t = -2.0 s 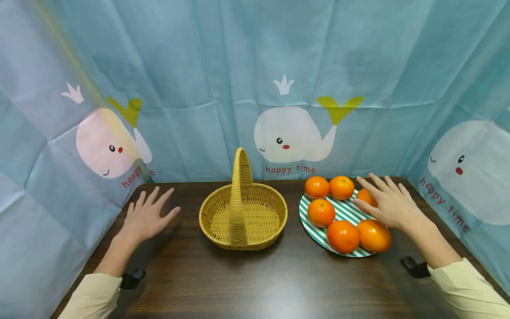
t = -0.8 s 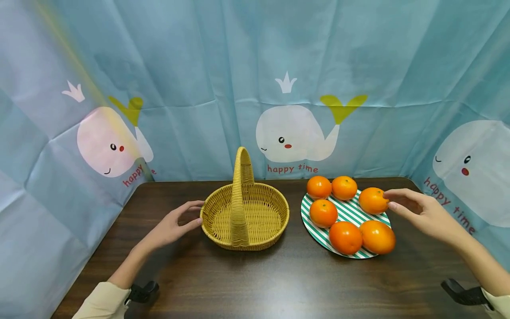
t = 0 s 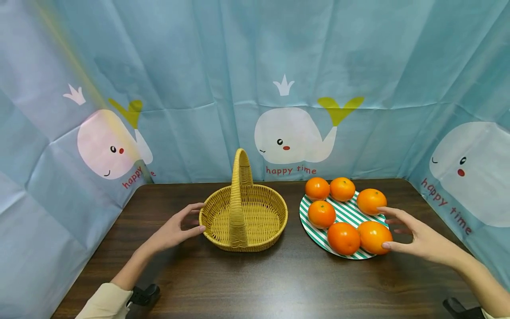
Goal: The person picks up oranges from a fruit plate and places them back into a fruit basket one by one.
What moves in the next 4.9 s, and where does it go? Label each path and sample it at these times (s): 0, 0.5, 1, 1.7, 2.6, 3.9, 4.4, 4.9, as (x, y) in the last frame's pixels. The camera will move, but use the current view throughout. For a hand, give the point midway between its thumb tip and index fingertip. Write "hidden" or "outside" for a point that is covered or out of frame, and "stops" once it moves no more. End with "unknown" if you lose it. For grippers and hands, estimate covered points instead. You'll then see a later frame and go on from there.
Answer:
large orange: (375, 237) (375, 237) (377, 232) (372, 206) (345, 198) (296, 193) (283, 201) (273, 209)
right hand: (379, 228) (372, 235) (375, 232) (371, 206) (344, 198) (294, 192) (280, 199) (269, 207)

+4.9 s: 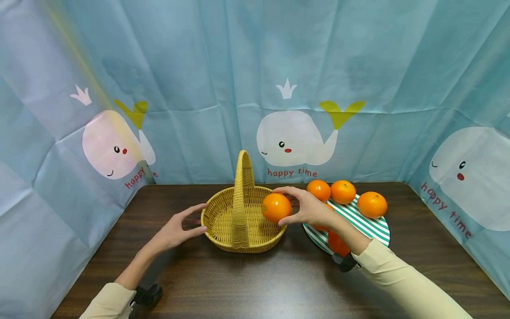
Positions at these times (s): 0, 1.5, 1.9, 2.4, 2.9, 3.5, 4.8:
large orange: (277, 208) (247, 208) stops
dark reddish orange: (341, 242) (341, 242) (341, 242) (341, 242) (341, 242) (344, 240) (355, 213)
right hand: (271, 208) (319, 201) (335, 204) (348, 215) (346, 228) (342, 239) (355, 213)

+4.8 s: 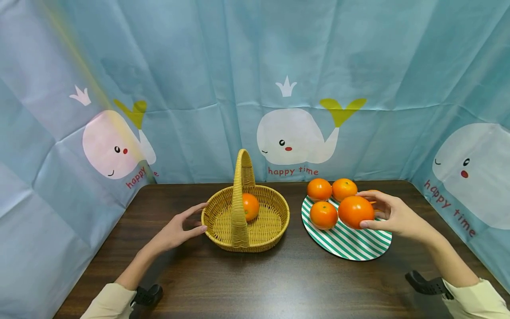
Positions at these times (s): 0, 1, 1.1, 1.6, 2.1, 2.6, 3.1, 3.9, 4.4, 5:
dark reddish orange: (356, 212) (336, 198) (333, 198) (324, 195) (316, 195) (304, 196) (293, 201) (275, 206) (273, 211) (266, 212)
right hand: (357, 212) (336, 198) (333, 197) (324, 195) (316, 194) (303, 195) (290, 200) (272, 206) (270, 211) (289, 207)

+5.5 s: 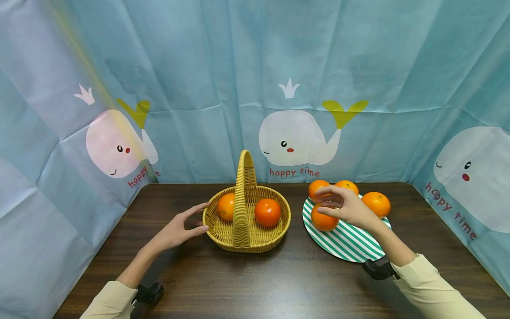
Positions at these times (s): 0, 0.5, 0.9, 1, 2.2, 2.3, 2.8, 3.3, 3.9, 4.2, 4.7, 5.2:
orange with green stem: (324, 217) (324, 217) (324, 217) (324, 217) (326, 215) (327, 214) (325, 207) (320, 204) (315, 202) (313, 202) (307, 200) (300, 199)
right hand: (314, 205) (330, 206) (331, 210) (329, 212) (322, 214) (324, 212) (323, 206) (318, 203) (313, 201) (310, 200) (305, 199) (298, 198)

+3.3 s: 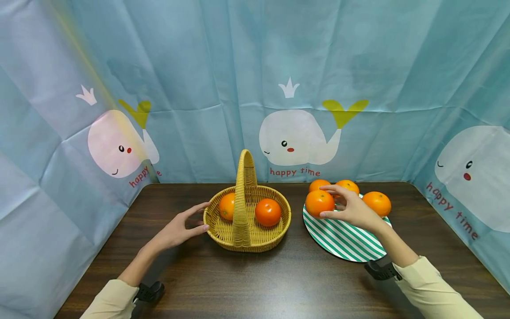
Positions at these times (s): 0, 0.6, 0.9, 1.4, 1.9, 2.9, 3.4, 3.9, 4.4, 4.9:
orange with green stem: (320, 204) (315, 202) (313, 201) (308, 200) (300, 198) (285, 207) (275, 215) (234, 229) stops
right hand: (318, 203) (313, 200) (310, 200) (305, 198) (298, 198) (280, 207) (271, 215) (276, 214) (290, 213) (309, 210)

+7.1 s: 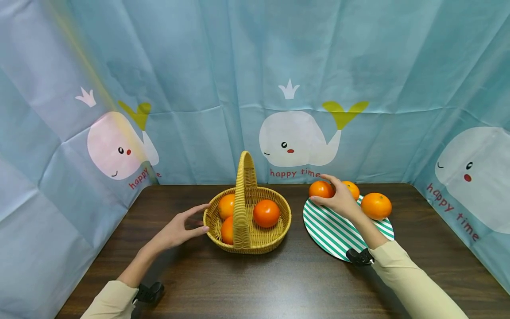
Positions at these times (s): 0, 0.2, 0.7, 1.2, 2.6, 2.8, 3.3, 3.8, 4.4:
smooth orange: (320, 191) (321, 192) (320, 193) (318, 194) (308, 192) (301, 193) (285, 205) (274, 216) (261, 230)
right hand: (313, 187) (313, 188) (314, 190) (313, 191) (307, 188) (300, 190) (282, 201) (270, 213) (274, 214)

